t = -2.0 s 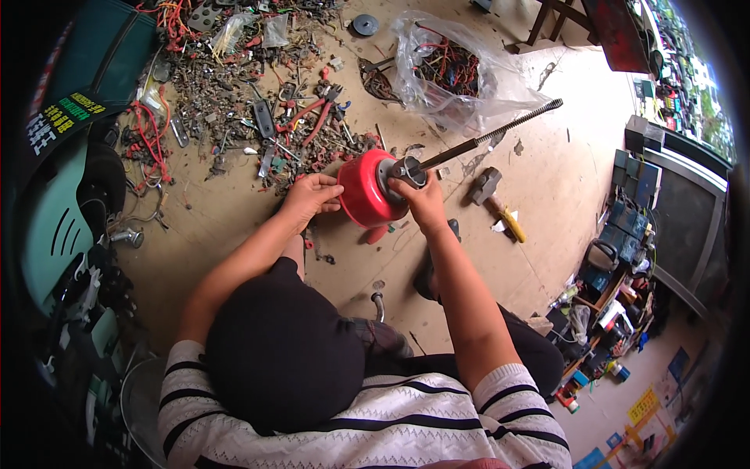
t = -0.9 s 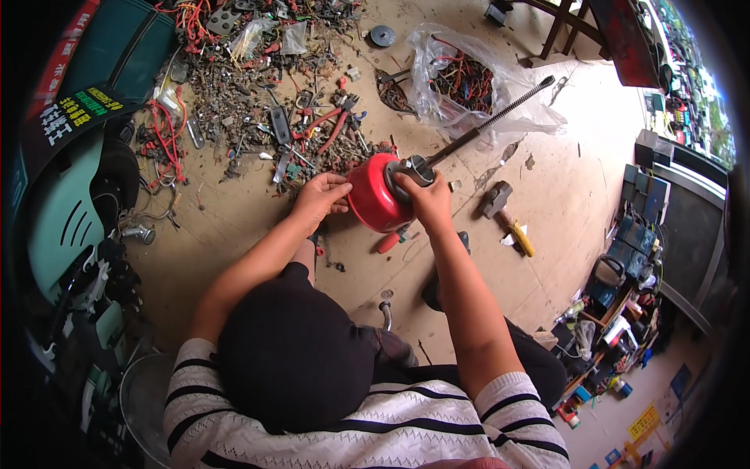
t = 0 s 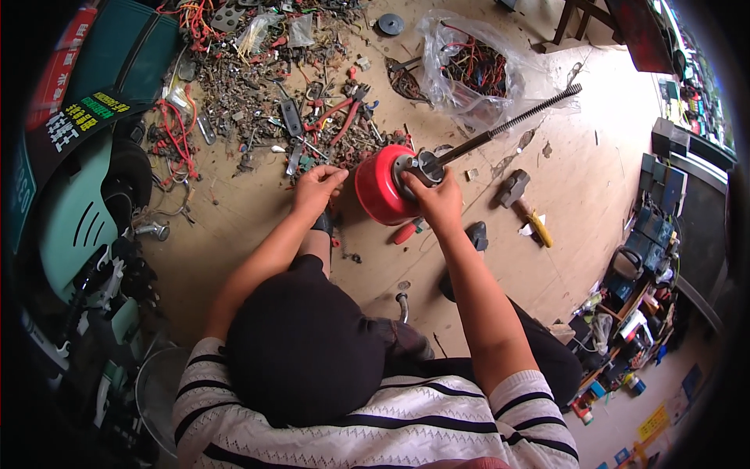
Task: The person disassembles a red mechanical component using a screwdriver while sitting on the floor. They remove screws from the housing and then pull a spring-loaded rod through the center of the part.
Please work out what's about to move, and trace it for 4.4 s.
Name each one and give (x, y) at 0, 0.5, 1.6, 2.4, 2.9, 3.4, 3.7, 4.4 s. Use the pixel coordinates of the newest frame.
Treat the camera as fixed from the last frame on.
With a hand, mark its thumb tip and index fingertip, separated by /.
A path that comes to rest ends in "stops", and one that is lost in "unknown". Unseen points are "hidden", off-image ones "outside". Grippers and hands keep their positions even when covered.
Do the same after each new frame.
red metal housing with spring rod: (395, 183) (389, 190) (377, 190) (380, 193) (381, 191) (370, 198) (361, 197) (356, 196)
left hand: (346, 173)/(345, 174) (382, 212)/(387, 180) (365, 220)/(360, 204) (367, 209)/(373, 176) (365, 212)/(374, 177) (394, 233)/(395, 182) (397, 225)/(407, 201) (402, 225)/(407, 203)
right hand: (405, 175)/(429, 173) (383, 213)/(407, 188) (381, 216)/(391, 188) (381, 220)/(393, 186) (383, 220)/(392, 185) (388, 257)/(405, 235) (410, 265)/(415, 282) (411, 266)/(415, 287)

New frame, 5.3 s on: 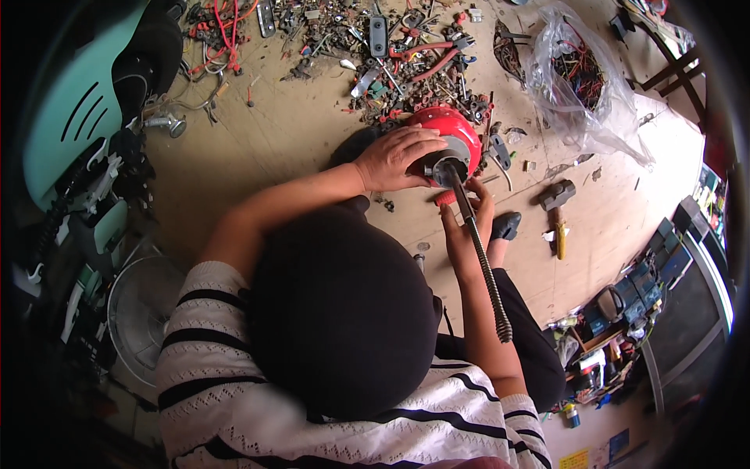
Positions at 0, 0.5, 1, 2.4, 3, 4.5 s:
red metal housing with spring rod: (446, 150) (445, 150) (444, 150) (440, 151) (442, 151) (469, 150)
left hand: (432, 182)/(446, 143) (424, 173)/(446, 146) (417, 173)/(441, 148) (417, 176)/(423, 125) (424, 173)/(427, 126) (462, 181)/(470, 126)
right hand: (444, 207)/(473, 180) (436, 195)/(466, 166) (438, 195)/(463, 173) (435, 197)/(464, 181) (460, 202)/(467, 183) (513, 158)/(508, 158)

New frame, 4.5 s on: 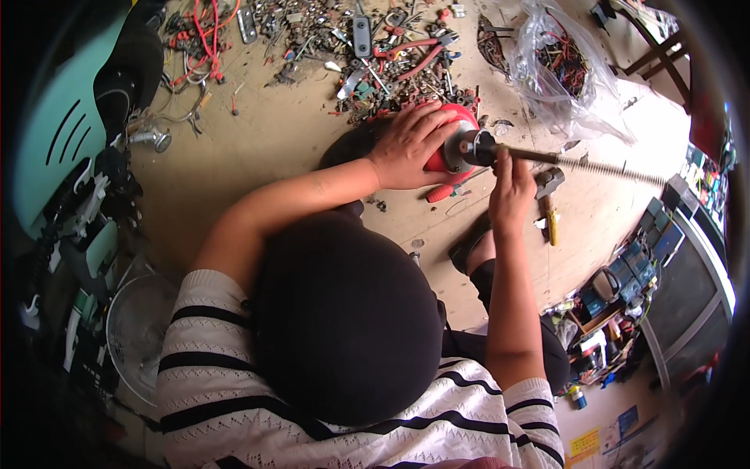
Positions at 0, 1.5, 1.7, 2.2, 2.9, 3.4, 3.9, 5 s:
red metal housing with spring rod: (459, 145) (467, 139) (465, 138) (478, 135) (485, 135) (482, 135) stops
left hand: (454, 176)/(459, 122) (460, 151)/(458, 113) (458, 149)/(459, 114) (487, 156)/(501, 121) (498, 164)/(504, 137) (487, 161)/(501, 126) (484, 160)/(494, 129) (484, 164)/(491, 137)
right hand: (504, 151)/(499, 151) (504, 135)/(496, 141) (498, 133)/(499, 131) (538, 140)/(529, 134) (543, 152)/(536, 146) (503, 143)/(503, 134) (500, 150)/(507, 130) (560, 175)/(550, 168)

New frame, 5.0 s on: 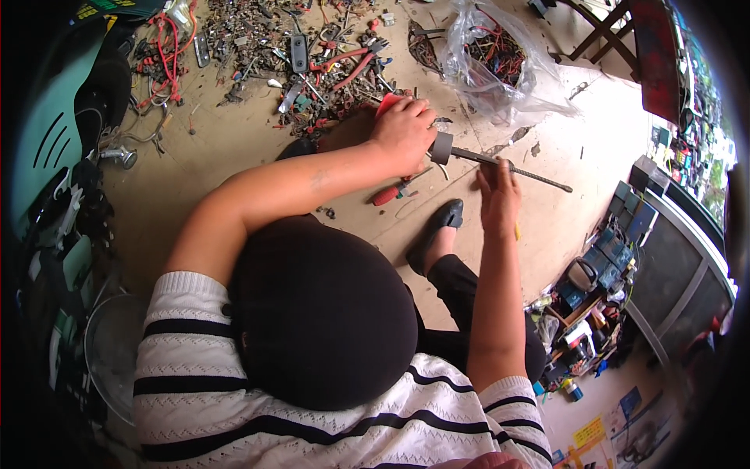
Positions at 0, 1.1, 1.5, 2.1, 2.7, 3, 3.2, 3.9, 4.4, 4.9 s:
red metal housing with spring rod: (414, 135) (418, 139) (413, 142) (411, 134) (408, 141) (410, 139) (406, 141) (410, 142) (400, 136) (370, 138)
left hand: (423, 160)/(427, 134) (420, 164)/(432, 135) (415, 165)/(430, 135) (415, 157)/(430, 128) (417, 165)/(437, 133) (419, 166)/(440, 134) (416, 165)/(435, 133) (415, 168)/(438, 139) (388, 165)/(414, 130) (377, 175)/(388, 133)
right hand: (505, 162)/(495, 158) (479, 162)/(476, 160) (438, 148)/(437, 144) (429, 142)/(432, 139) (517, 185)/(505, 170) (519, 185)/(509, 174) (534, 184)/(527, 178) (527, 198)/(514, 193) (520, 215)/(525, 209) (454, 236)/(457, 232)

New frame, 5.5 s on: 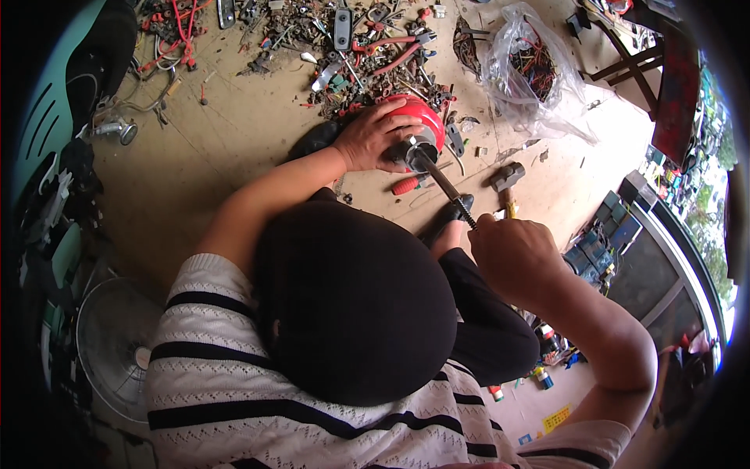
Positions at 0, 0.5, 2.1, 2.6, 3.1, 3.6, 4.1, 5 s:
left hand: (406, 169)/(421, 128) (405, 169)/(420, 128) (387, 166)/(387, 106) (379, 164)/(381, 100) (380, 165)/(383, 103) (377, 165)/(392, 100) (383, 166)/(413, 108) (382, 153)/(417, 107)
right hand: (477, 248)/(486, 246) (463, 222)/(480, 234) (399, 157)/(439, 127) (391, 169)/(427, 133) (407, 169)/(436, 124) (404, 170)/(426, 125) (406, 172)/(425, 129) (399, 166)/(432, 128)

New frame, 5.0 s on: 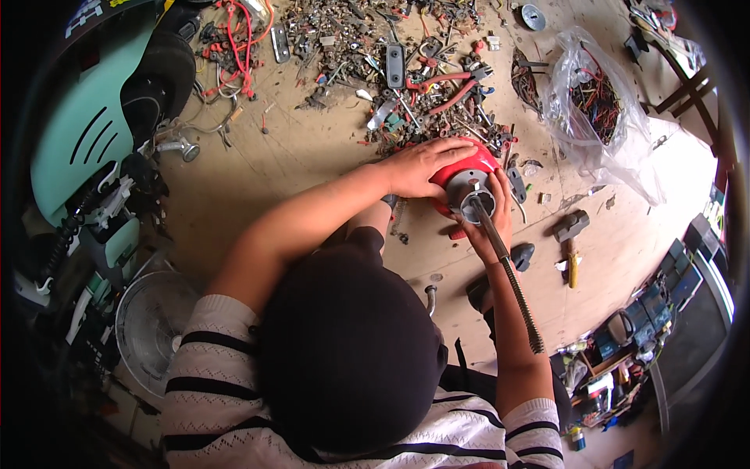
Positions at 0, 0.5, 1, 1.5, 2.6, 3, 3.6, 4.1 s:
left hand: (441, 196)/(478, 150) (442, 193)/(471, 151) (438, 171)/(444, 148) (435, 136)/(436, 135) (455, 172)/(465, 151) (439, 191)/(468, 150) (438, 194)/(466, 148) (445, 201)/(468, 151)
right hand: (458, 211)/(494, 173) (448, 211)/(503, 169) (468, 216)/(498, 169) (488, 209)/(501, 171) (499, 178)/(499, 175) (484, 180)/(484, 175) (474, 180)/(477, 174) (470, 177)/(481, 173)

